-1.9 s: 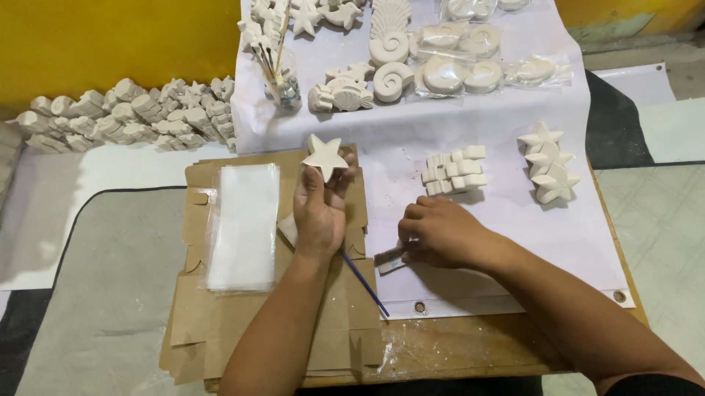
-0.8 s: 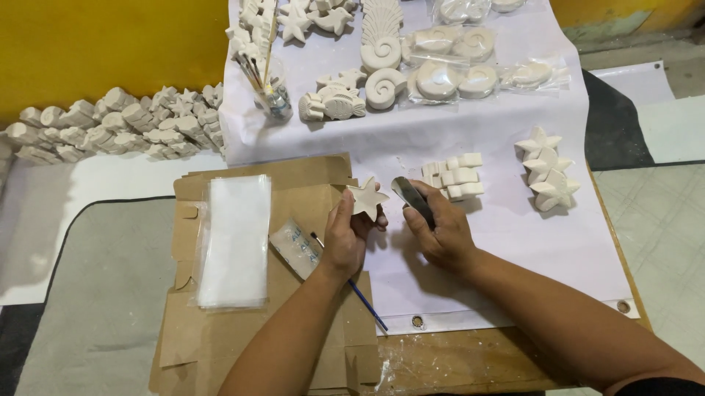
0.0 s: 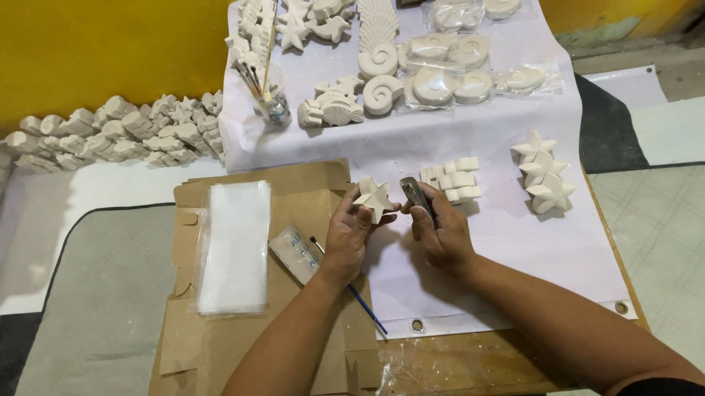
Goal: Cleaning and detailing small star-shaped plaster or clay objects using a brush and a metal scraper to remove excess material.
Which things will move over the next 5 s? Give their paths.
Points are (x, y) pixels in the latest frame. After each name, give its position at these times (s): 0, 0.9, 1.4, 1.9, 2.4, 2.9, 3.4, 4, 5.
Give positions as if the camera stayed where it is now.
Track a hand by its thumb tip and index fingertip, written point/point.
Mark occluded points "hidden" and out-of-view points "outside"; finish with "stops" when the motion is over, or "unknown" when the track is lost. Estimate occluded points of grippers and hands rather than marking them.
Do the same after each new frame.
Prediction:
white plaster star: (373, 199) (388, 211) (387, 208) (391, 212) (389, 211) (389, 210) (392, 212) (392, 211) (385, 207)
flat dark metal scraper: (420, 202) (412, 209) (411, 213) (415, 221) (415, 220) (416, 216) (420, 214) (422, 216) (420, 226)
left hand: (365, 210)/(371, 186) (400, 230)/(388, 193) (400, 227)/(388, 193) (406, 232)/(393, 195) (402, 230)/(390, 195) (398, 225)/(389, 192) (395, 224)/(389, 193) (393, 225)/(390, 196) (388, 216)/(386, 188)
right hand: (419, 208)/(413, 188) (413, 205)/(414, 200) (409, 205)/(411, 204) (409, 209)/(413, 210) (409, 205)/(411, 206) (413, 206)/(415, 206) (417, 205)/(419, 206) (416, 206)/(420, 207) (412, 219)/(417, 218)

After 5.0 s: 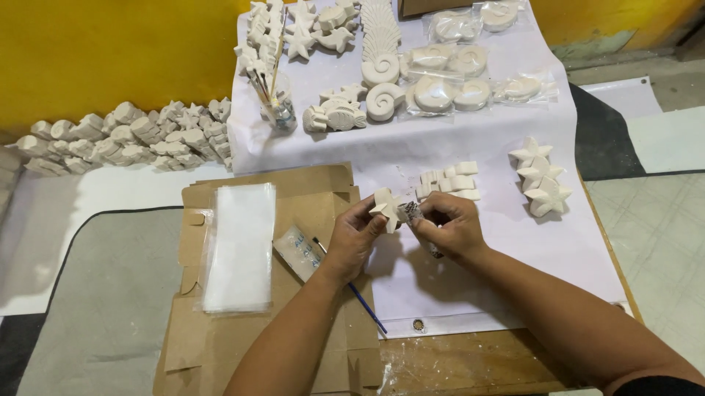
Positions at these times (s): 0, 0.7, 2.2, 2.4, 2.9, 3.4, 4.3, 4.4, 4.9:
flat dark metal scraper: (421, 227) (427, 210) (414, 210) (409, 215) (412, 212) (416, 208) (412, 217) (417, 207) (416, 208)
left hand: (389, 216)/(387, 190) (364, 206)/(390, 212) (365, 203)/(380, 227) (364, 200)/(382, 225) (366, 202)/(383, 225) (368, 203)/(384, 225) (372, 206)/(385, 231) stops
right hand: (412, 220)/(418, 219) (399, 213)/(402, 202) (407, 207)/(403, 205) (406, 212)/(402, 211) (405, 211)/(402, 208) (408, 204)/(405, 201) (404, 212)/(401, 210) (410, 202)/(407, 199) (409, 205)/(406, 202)

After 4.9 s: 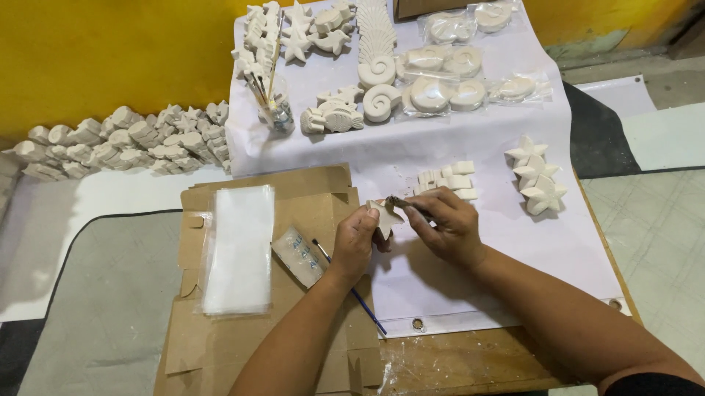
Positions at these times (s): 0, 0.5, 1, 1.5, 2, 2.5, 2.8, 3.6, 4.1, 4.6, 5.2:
flat dark metal scraper: (414, 208) (415, 207) (414, 206) (413, 212) (409, 214) (416, 206) (412, 213) (408, 217) (413, 211) (422, 195) (419, 201)
left hand: (375, 210)/(386, 231) (379, 209)/(387, 228) (379, 210)/(390, 224) (379, 209)/(388, 227) (377, 211)/(387, 231) (375, 211)/(386, 230) (377, 210)/(387, 230) (375, 209)/(387, 230) (376, 209)/(387, 232) (375, 210)/(388, 231) (380, 224)/(383, 196)
right hand: (407, 205)/(404, 202) (407, 203)/(405, 200) (405, 203)/(404, 199) (402, 208)/(403, 204) (401, 210)/(401, 208) (407, 203)/(408, 199) (401, 209)/(401, 207) (399, 217)/(399, 214) (403, 209)/(404, 207) (419, 194)/(422, 192) (388, 226)/(398, 194)

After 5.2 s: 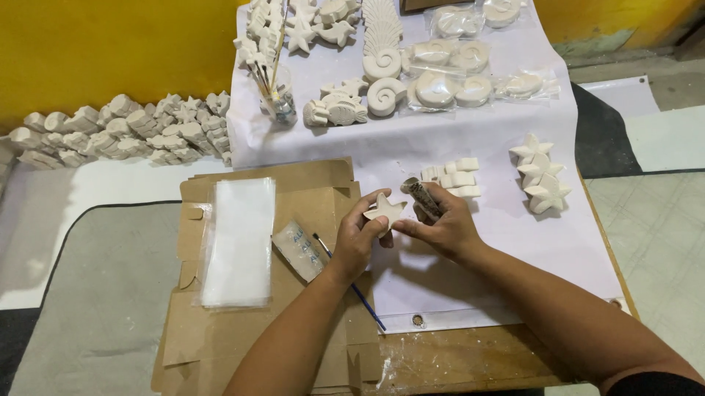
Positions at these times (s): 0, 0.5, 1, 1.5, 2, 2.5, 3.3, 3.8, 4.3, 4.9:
white plaster star: (384, 211) (386, 214) (389, 211) (393, 214) (382, 203) (383, 206) (381, 205) (382, 205) (380, 206) (371, 206)
flat dark metal scraper: (423, 198) (423, 201) (426, 202) (428, 204) (418, 201) (424, 197) (418, 201) (420, 200) (426, 190) (412, 211)
left hand: (384, 219)/(387, 192) (387, 221)/(395, 194) (400, 226)/(390, 190) (394, 221)/(395, 190) (377, 209)/(378, 186) (379, 212)/(383, 190) (376, 207)/(384, 190) (375, 209)/(384, 191) (371, 207)/(386, 192) (357, 199)/(378, 187)
right hand: (391, 222)/(402, 190) (396, 218)/(404, 203) (404, 209)/(416, 218) (390, 211)/(407, 228) (423, 200)/(413, 198) (423, 197)/(424, 197) (416, 204)/(417, 204) (415, 204)/(418, 203) (424, 191)/(426, 192) (405, 210)/(405, 207)

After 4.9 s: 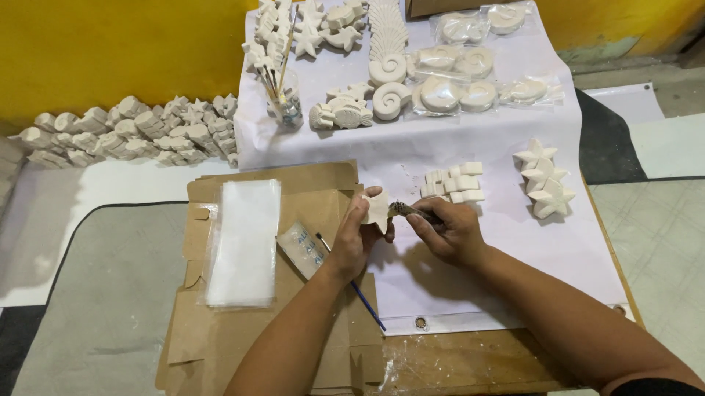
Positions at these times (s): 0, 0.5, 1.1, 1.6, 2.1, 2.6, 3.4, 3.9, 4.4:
white plaster star: (376, 209) (381, 207) (384, 200) (384, 202) stops
flat dark metal scraper: (416, 215) (426, 202) (431, 198) (422, 212) (426, 208) (421, 211) (428, 205) (427, 202) (425, 208)
left hand: (362, 202)/(383, 190) (377, 203)/(382, 195) (388, 215)/(383, 185) (385, 215)/(386, 187) (388, 217)/(392, 191) (383, 213)/(385, 189) (383, 215)/(392, 195) (381, 213)/(394, 196) (379, 211)/(394, 199)
right hand: (409, 213)/(410, 211) (423, 200)/(424, 202) (429, 197)/(426, 201) (417, 212)/(416, 211) (420, 208)/(419, 207) (419, 213)/(420, 215) (423, 205)/(424, 207) (424, 203)/(425, 204) (419, 207)/(420, 207)

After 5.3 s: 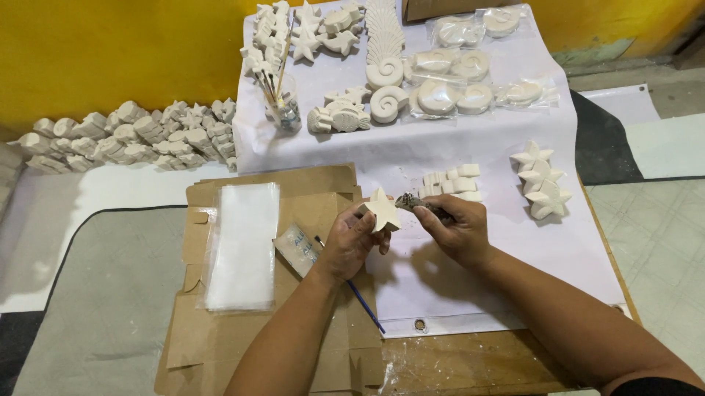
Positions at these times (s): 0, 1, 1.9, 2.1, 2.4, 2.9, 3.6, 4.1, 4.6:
right hand: (419, 207)/(419, 207) (423, 204)/(422, 206) (412, 219)/(415, 222) (415, 216)/(416, 219) (413, 221)/(415, 226) (415, 218)/(416, 221) (419, 207)/(419, 212) stops

